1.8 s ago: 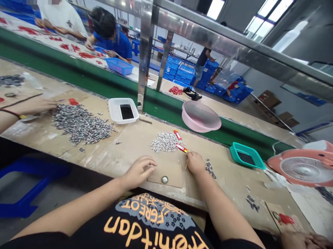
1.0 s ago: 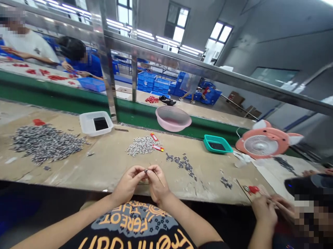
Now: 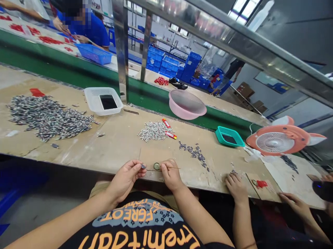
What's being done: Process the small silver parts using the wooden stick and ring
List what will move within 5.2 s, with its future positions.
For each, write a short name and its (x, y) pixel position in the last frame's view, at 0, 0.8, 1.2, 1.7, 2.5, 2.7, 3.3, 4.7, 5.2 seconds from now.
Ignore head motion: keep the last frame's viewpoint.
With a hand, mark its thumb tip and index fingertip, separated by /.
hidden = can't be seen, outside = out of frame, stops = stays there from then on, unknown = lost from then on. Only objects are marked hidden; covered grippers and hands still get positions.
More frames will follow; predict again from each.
thin wooden stick: (163, 169) (170, 169) (171, 171) (171, 168) (170, 171) (170, 171) (158, 150) (154, 164) (153, 169)
small dark silver shell part: (143, 167) (150, 166) (150, 167) (151, 167) (150, 167) (150, 168) (139, 161) (135, 158) (135, 165)
small white-silver insert: hidden hidden hidden hidden hidden hidden hidden (137, 156) (136, 164)
left hand: (141, 165)/(142, 165) (148, 165)/(149, 167) (149, 166)/(149, 168) (149, 166)/(149, 168) (149, 166)/(149, 168) (149, 167)/(149, 169) (138, 160)/(139, 162) (135, 159)/(136, 158) (136, 165)/(137, 163)
right hand: (162, 165)/(159, 169) (163, 166)/(157, 170) (162, 169)/(157, 173) (167, 165)/(163, 170) (163, 169)/(159, 174) (162, 168)/(158, 173) (153, 143)/(151, 142) (143, 158)/(142, 159) (141, 165)/(144, 165)

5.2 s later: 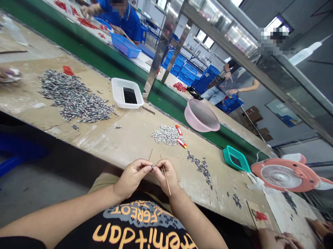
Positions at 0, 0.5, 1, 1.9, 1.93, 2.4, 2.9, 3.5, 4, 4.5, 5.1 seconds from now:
thin wooden stick: (165, 176) (171, 180) (189, 158) (172, 181) (172, 182) (175, 181) (184, 183) (183, 185) (183, 182) (186, 185) (183, 185)
small dark silver shell part: (152, 168) (146, 166) (135, 150) (118, 127) stops
small white-silver insert: (153, 167) (147, 167) (135, 150) (118, 127) stops
left hand: (152, 167)/(152, 166) (147, 163)/(145, 157) unknown
right hand: (155, 168)/(157, 168) (162, 172)/(163, 169) (191, 155)/(191, 155) (162, 176)/(163, 175) (163, 176)/(163, 175) (172, 175)/(167, 175) (179, 179)/(171, 178) (175, 180)/(167, 180) (176, 178)/(170, 179) (179, 180)/(171, 181) (175, 180)/(168, 182)

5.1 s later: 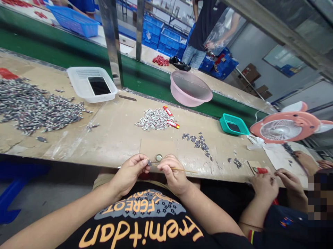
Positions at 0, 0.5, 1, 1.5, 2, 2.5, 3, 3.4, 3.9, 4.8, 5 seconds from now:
thin wooden stick: (174, 169) (174, 167) (162, 143) (154, 132) (162, 165) (163, 167) (194, 154) (188, 146) (189, 145) (158, 173) (162, 180)
small dark silver shell part: (149, 163) (150, 164) (140, 157) (139, 156) (145, 157) (148, 162) (115, 141) (122, 144) (101, 129) (138, 160) (143, 169)
small white-silver insert: hidden hidden hidden hidden (146, 156) (149, 161) (115, 141) (123, 144) (102, 130) (140, 160) (145, 169)
left hand: (148, 161)/(148, 163) (150, 163)/(149, 165) (139, 155)/(139, 156) (138, 153)/(138, 155) (143, 156)/(144, 156) (149, 163)/(148, 160) (118, 142)/(116, 138) (123, 141)/(123, 140) (100, 128)/(100, 127) (132, 163)/(134, 159) (136, 171)/(139, 169)
right hand: (164, 166)/(158, 169) (162, 165)/(156, 168) (156, 135)/(153, 135) (151, 126)/(151, 127) (148, 160)/(150, 159) (151, 164)/(155, 162) (186, 147)/(185, 145) (183, 140)/(183, 139) (187, 137)/(184, 136) (144, 166)/(143, 159) (149, 172)/(147, 171)

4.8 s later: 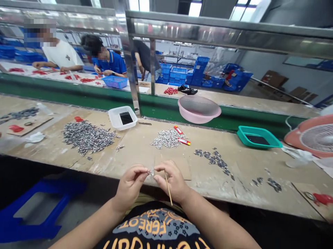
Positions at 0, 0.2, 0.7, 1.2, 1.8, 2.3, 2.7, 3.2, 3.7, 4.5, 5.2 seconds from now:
thin wooden stick: (168, 185) (170, 191) (174, 205) (175, 200) (173, 201) (177, 203) (178, 203) (178, 203) (177, 202) (177, 202) (211, 179)
small dark silver shell part: (150, 173) (154, 180) (159, 193) (158, 185) (159, 184) (161, 190) (162, 189) (163, 189) (163, 189) (163, 189) hidden
small white-silver insert: (152, 173) (155, 180) (160, 193) (159, 185) (160, 185) (162, 189) (163, 189) (163, 189) (163, 189) hidden hidden
left hand: (145, 175)/(147, 172) (149, 182)/(150, 180) (155, 194)/(156, 192) (155, 185)/(152, 179) (156, 185)/(153, 180) (157, 195)/(155, 192) (158, 192)/(159, 188) (158, 192)/(161, 191) (157, 191)/(160, 192) (159, 188)/(162, 188) (123, 159)/(123, 153)
right hand: (155, 178)/(154, 171) (158, 183)/(157, 181) (164, 192)/(162, 193) (164, 188)/(161, 189) (161, 192)/(161, 188) (164, 192)/(163, 189) (165, 193)/(162, 191) (166, 191)/(163, 191) (165, 193)/(163, 190) (165, 185)/(163, 187) (205, 171)/(204, 166)

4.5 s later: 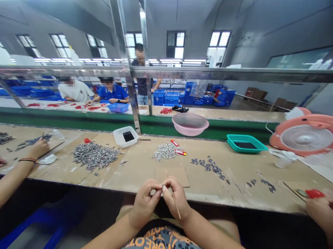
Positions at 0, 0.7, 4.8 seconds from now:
thin wooden stick: (174, 200) (205, 181) hidden
left hand: (158, 190)/(160, 189) (125, 171)/(125, 165) (142, 234)/(133, 215)
right hand: (163, 186)/(162, 188) (198, 174)/(197, 170) unknown

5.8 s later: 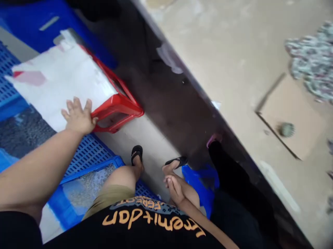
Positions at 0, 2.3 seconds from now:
red plastic stool with white cover: (75, 86) (140, 107)
left hand: (103, 121)/(90, 101) (142, 139)/(140, 140)

